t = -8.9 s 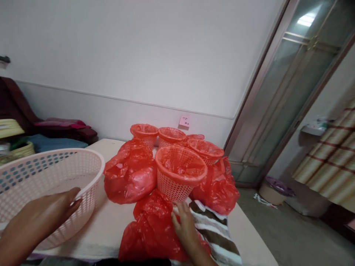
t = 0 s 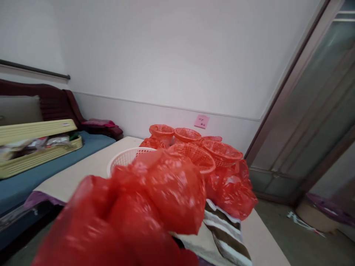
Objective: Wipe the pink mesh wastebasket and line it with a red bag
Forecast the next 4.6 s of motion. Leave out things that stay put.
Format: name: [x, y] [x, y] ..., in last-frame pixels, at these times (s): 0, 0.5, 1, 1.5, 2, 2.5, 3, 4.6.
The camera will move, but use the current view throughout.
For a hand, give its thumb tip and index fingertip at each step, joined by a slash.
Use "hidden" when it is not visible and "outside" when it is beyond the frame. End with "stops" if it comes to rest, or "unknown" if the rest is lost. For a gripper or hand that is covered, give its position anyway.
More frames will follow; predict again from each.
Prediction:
pink mesh wastebasket: [129, 158] [129, 158] [142, 187] [130, 188] [121, 195] [122, 200] [124, 206] [123, 219]
red plastic bag: hidden [112, 151] [141, 172] [142, 195] [140, 199] [141, 206] [138, 210] [142, 209]

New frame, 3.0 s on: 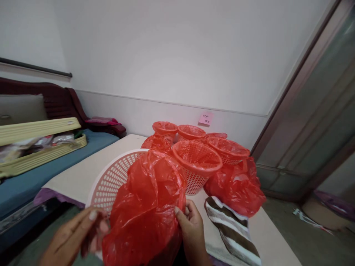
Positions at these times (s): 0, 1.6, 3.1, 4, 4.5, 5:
pink mesh wastebasket: [130, 203] [129, 216] [138, 215] [140, 206] [145, 195] [149, 189]
red plastic bag: [147, 208] [150, 208] [150, 201] [140, 188] [144, 181] [148, 178]
left hand: [96, 213]/[104, 216] [110, 151]/[107, 155] [103, 169]/[102, 166] [106, 181]/[104, 181] [101, 180]/[103, 170] [109, 204]/[115, 202]
right hand: [175, 205]/[176, 206] [177, 218]/[178, 218] [176, 211]/[178, 212] [175, 201]/[176, 203] [173, 195]/[175, 195] [175, 190]/[177, 192]

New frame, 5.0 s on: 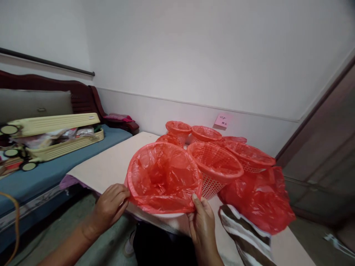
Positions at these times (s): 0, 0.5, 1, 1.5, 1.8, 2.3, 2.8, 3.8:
pink mesh wastebasket: [164, 188] [160, 182] [159, 181] [159, 180] [158, 179] [160, 180] [160, 179] [162, 181]
red plastic bag: [164, 177] [160, 171] [159, 168] [158, 168] [158, 165] [159, 169] stops
left hand: [127, 199]/[132, 197] [142, 190]/[142, 191] [145, 189]/[140, 187] [130, 187]/[127, 191] [145, 182]/[143, 183] [147, 189]/[142, 189] [152, 193]/[148, 192] [162, 202]/[160, 206]
right hand: [193, 194]/[194, 195] [187, 184]/[187, 186] [181, 195]/[182, 196] [194, 189]/[194, 188] [186, 180]/[186, 178] [190, 179]/[191, 182] [187, 180]/[187, 183] [178, 190]/[173, 186]

